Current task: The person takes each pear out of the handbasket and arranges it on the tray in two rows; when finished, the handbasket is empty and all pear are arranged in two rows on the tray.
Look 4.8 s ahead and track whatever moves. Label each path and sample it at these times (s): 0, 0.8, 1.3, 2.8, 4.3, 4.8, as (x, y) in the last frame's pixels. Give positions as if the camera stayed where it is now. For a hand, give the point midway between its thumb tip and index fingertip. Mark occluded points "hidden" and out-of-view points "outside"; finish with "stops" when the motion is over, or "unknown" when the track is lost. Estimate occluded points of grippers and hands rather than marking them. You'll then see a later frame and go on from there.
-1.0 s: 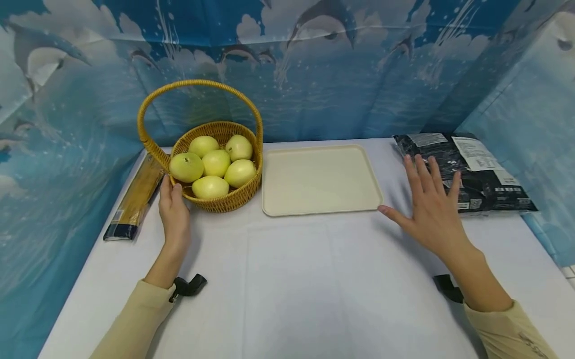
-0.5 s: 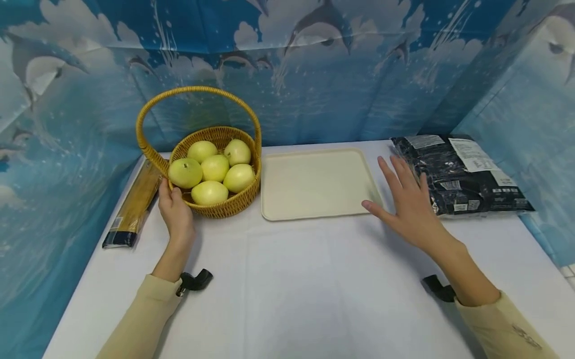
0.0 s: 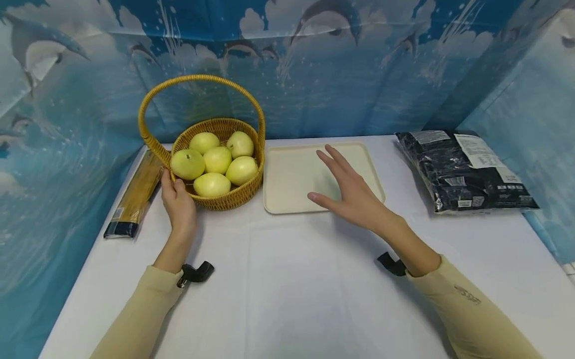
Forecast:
yellow-green pear: (188, 165) (188, 165) (188, 165) (188, 164) (234, 148) (261, 132)
right hand: (324, 174) (247, 161) (215, 151) (197, 162) (244, 148) (271, 128)

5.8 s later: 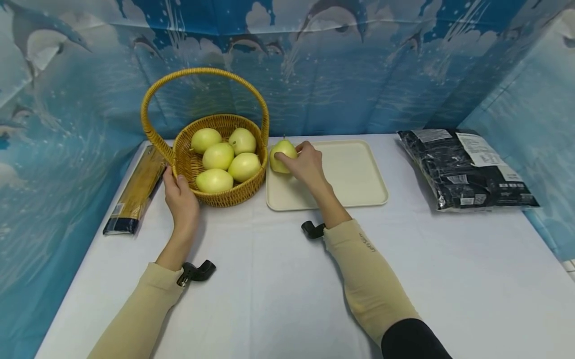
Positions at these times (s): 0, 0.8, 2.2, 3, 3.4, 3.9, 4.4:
yellow-green pear: (284, 157) (286, 154) hidden hidden hidden (299, 156) (299, 156)
right hand: (295, 152) (298, 152) (290, 134) (287, 135) (267, 146) (237, 157) (219, 174)

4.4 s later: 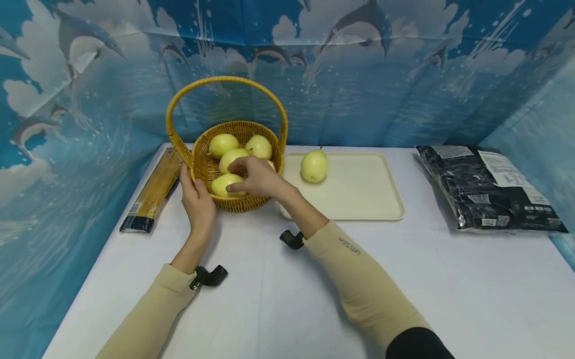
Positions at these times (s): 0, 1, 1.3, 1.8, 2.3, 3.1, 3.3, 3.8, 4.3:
yellow-green pear: (227, 185) (225, 185) (227, 179) (235, 177) (262, 169) (328, 145) (340, 146) (353, 154) (348, 165)
right hand: (236, 179) (232, 185) (231, 178) (239, 171) (268, 162) (339, 137) (351, 138) (363, 148) (359, 158)

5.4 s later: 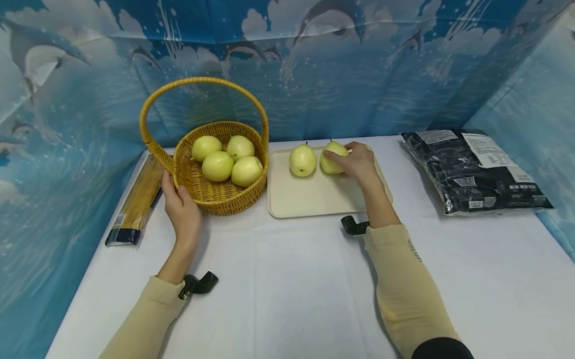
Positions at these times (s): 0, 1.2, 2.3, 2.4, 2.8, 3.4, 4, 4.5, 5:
yellow-green pear: (247, 172) (247, 172) (247, 172) (247, 172) (243, 172) (238, 180) (231, 183) (230, 175) (237, 175)
right hand: (345, 150) (314, 134) (260, 164) (256, 162) (246, 165) (243, 178) (240, 188) (239, 173) (244, 171)

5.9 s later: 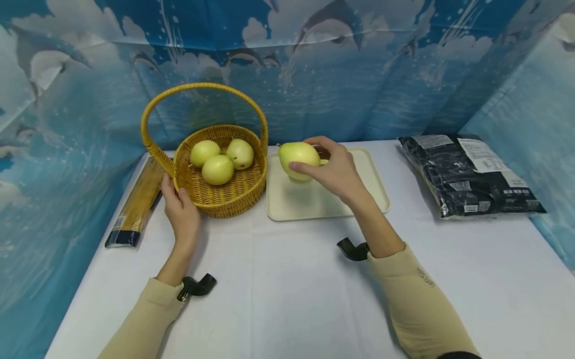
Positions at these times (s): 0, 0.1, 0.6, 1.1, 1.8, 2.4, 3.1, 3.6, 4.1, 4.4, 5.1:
yellow-green pear: (299, 159) (307, 156) (336, 144) (367, 142) (365, 156) stops
right hand: (304, 154) (314, 151) (346, 136) (376, 133) (375, 149) (377, 151) (376, 132) (363, 131) (328, 139) (316, 144) (267, 163)

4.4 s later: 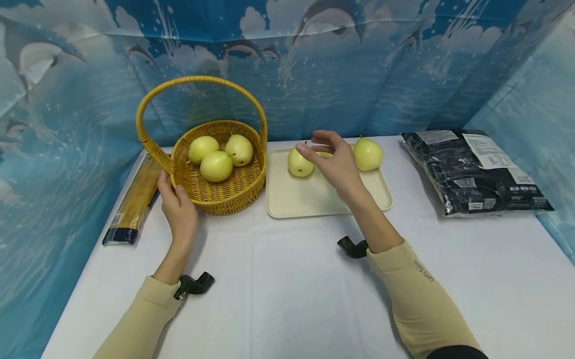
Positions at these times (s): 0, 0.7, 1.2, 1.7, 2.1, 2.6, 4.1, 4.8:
yellow-green pear: (217, 167) (217, 167) (217, 167) (215, 166) (213, 166) (206, 169) (201, 169) (213, 167)
right hand: (316, 140) (266, 159) (245, 153) (235, 149) (228, 158) (216, 163) (210, 170) (222, 166)

